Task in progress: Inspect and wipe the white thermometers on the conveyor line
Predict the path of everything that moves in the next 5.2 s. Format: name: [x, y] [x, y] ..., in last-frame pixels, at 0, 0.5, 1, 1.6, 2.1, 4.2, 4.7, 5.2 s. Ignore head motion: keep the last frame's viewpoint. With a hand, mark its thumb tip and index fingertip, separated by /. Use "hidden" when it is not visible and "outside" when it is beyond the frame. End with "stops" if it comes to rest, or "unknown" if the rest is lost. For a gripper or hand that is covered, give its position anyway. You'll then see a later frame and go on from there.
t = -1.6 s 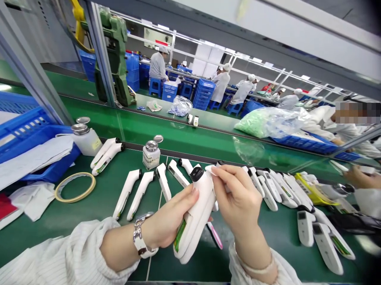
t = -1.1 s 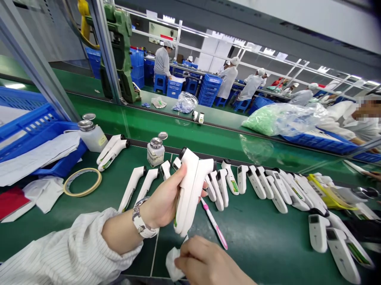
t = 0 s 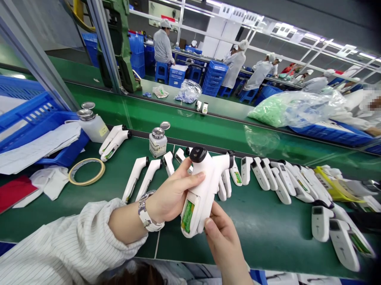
white infrared thermometer: [194, 192] [194, 189] [199, 189] [198, 182] [201, 186] [263, 265] outside hidden
white infrared thermometer: [211, 188] [213, 192] [218, 191] [216, 194] [223, 200] [273, 241] outside outside
left hand: [206, 172]/[205, 158] [205, 172]/[204, 161] [207, 183]/[210, 167] [206, 170]/[204, 153] [207, 180]/[209, 160] unknown
right hand: [206, 215]/[198, 194] [204, 214]/[204, 194] [207, 214]/[206, 192] [212, 209]/[208, 194] [218, 216]/[214, 201] [280, 270]/[258, 256] outside outside

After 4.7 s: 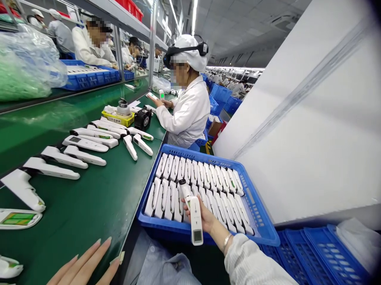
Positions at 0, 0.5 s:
right hand: [191, 195]/[183, 201] [180, 194]/[177, 195]

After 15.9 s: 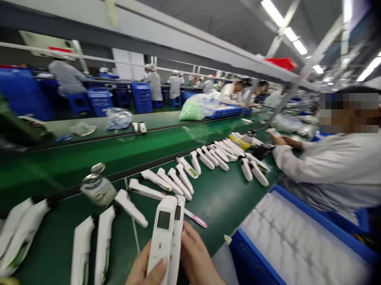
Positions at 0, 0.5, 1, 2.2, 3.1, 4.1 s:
white infrared thermometer: hidden [161, 240] [169, 243] [172, 238] [178, 234] [125, 230]
white infrared thermometer: [177, 237] [181, 244] [186, 245] [188, 242] [189, 234] [137, 228]
right hand: [179, 235]/[171, 221] [189, 226]/[173, 227] [193, 223]/[176, 225] [195, 224]/[183, 219] [193, 229]/[194, 211] [162, 239]/[157, 223]

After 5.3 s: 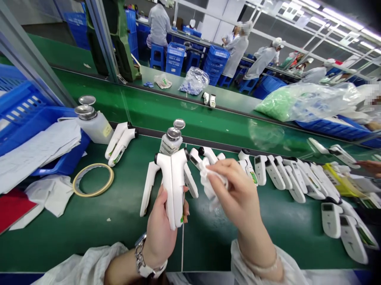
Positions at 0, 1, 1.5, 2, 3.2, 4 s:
white infrared thermometer: [168, 188] [185, 192] [201, 205] [211, 217] [207, 225] [203, 219]
white infrared thermometer: [178, 187] [194, 194] [212, 213] [234, 224] [238, 248] [232, 239]
white wiping cloth: [209, 182] [186, 244] [232, 208] stops
left hand: [167, 187]/[180, 183] [183, 191]/[196, 198] [200, 205]/[210, 205] [220, 228]/[213, 207] [205, 207]/[213, 200] [204, 210]/[205, 196]
right hand: [208, 173]/[200, 167] [192, 247]/[187, 252] [221, 219]/[212, 204] [231, 223]/[224, 213] [244, 218]/[224, 215] [242, 226]/[229, 215]

